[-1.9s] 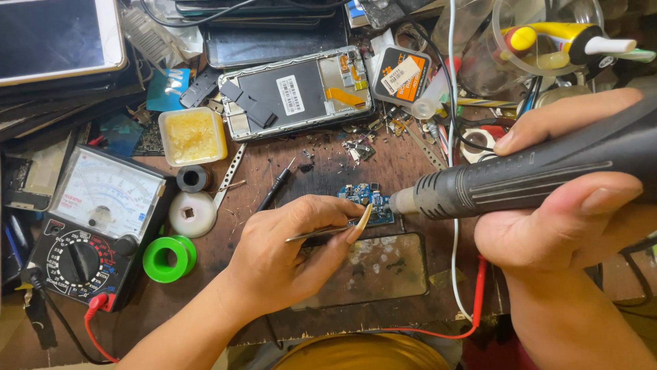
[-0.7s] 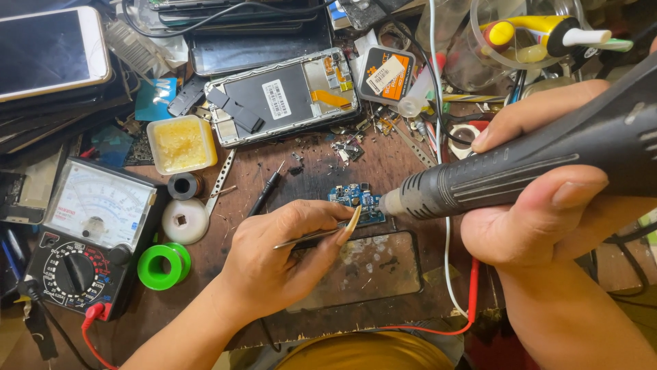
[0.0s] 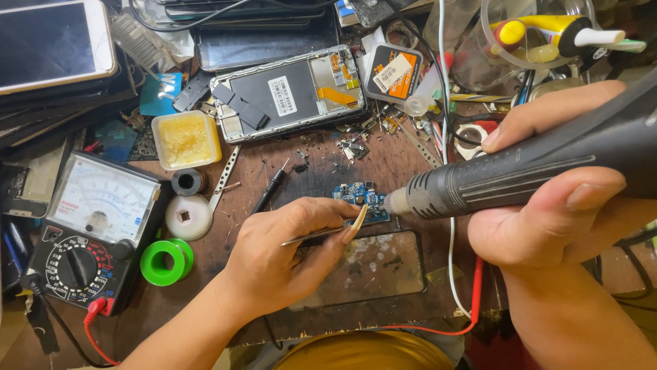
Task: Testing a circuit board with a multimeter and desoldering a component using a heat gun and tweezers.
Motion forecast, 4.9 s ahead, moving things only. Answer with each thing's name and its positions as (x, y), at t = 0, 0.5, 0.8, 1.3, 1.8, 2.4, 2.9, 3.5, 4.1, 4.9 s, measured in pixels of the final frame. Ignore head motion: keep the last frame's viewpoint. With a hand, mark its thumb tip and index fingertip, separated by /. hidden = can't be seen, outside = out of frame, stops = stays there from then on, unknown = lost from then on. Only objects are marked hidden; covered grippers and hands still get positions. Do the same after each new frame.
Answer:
black heat gun: (532, 168) (531, 167) (527, 169) (521, 166) (517, 166) (520, 166) (527, 167) stops
metal tweezers: (322, 233) (322, 233) (313, 233) (305, 228) (311, 227) (313, 230) (317, 231) stops
left hand: (349, 233)/(347, 216) (348, 232)/(348, 214) (342, 228)/(331, 220) (337, 223)/(324, 214) (340, 224)/(335, 211) (342, 226)/(336, 213) (344, 230)/(338, 218) (349, 232)/(347, 214) (348, 233)/(349, 213) (347, 231)/(343, 217)
right hand: (587, 160)/(529, 163) (587, 160)/(524, 161) (577, 166)/(527, 158) (577, 158)/(519, 171) (572, 161)/(511, 170) (568, 159)/(516, 173) (577, 162)/(539, 148) (580, 164)/(522, 158) (580, 161)/(520, 167) (584, 158)/(517, 172)

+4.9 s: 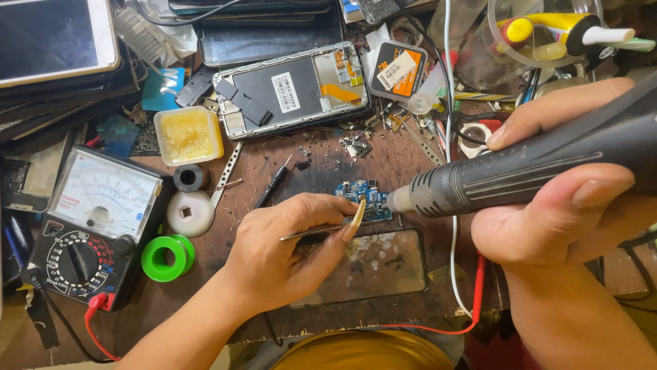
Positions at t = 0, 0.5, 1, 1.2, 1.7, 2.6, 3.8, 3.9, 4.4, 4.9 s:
black heat gun: (534, 164) (533, 164) (532, 164) (532, 164) (532, 164) (548, 161) (553, 159) (555, 158) (561, 154) (540, 154)
metal tweezers: (321, 230) (321, 230) (322, 229) (322, 229) (323, 230) (297, 219) (302, 222) (301, 220) (296, 218) (313, 222)
left hand: (350, 229)/(346, 215) (350, 228)/(347, 214) (350, 228)/(347, 213) (350, 228)/(348, 213) (350, 229)/(350, 212) (332, 213)/(319, 203) (330, 215)/(321, 208) (326, 215)/(319, 206) (324, 210)/(316, 200) (342, 217)/(332, 202)
right hand: (595, 156)/(524, 171) (596, 156)/(521, 169) (588, 161)/(526, 178) (589, 162)/(533, 181) (591, 163)/(529, 180) (628, 153)/(562, 136) (622, 149)/(563, 109) (633, 145)/(543, 150) (619, 138)/(557, 143) (581, 158)/(601, 178)

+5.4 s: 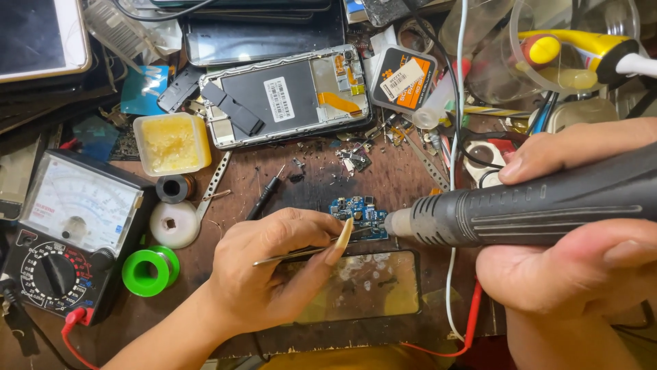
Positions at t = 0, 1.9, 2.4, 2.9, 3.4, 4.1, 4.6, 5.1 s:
right hand: (578, 217)/(623, 250) (571, 232)/(643, 203) (577, 239)/(637, 197) (585, 245)/(629, 190) (593, 256)/(613, 193) (609, 261)/(588, 193) (619, 259)/(569, 193) (631, 260)/(551, 198)

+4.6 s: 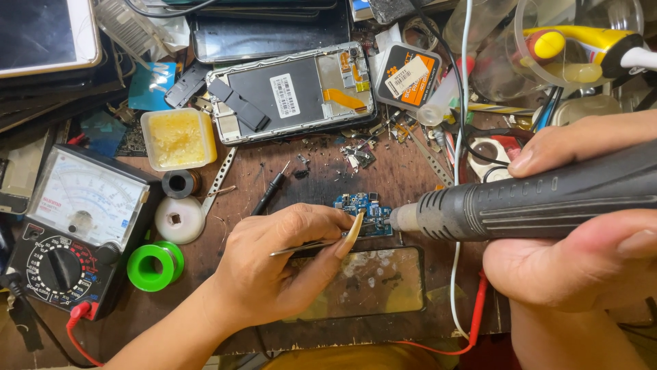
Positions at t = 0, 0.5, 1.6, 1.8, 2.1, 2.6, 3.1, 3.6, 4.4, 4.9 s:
black heat gun: (537, 203) (536, 204) (536, 203) (535, 205) (534, 207) (541, 203) (561, 205) (560, 207) (556, 213) (555, 215)
left hand: (345, 240)/(342, 234) (344, 241)/(343, 234) (345, 241)/(343, 232) (345, 240)/(343, 233) (344, 240)/(340, 233) (341, 247)/(338, 240) (338, 246)/(334, 239) (341, 253)/(341, 242) stops
right hand: (624, 241)/(573, 184) (635, 242)/(555, 189) (656, 221)/(541, 186) (653, 224)/(540, 186) (640, 222)/(545, 189) outside/(541, 175) outside/(547, 196) (655, 218)/(532, 196) (651, 216)/(532, 207) (652, 219)/(553, 199)

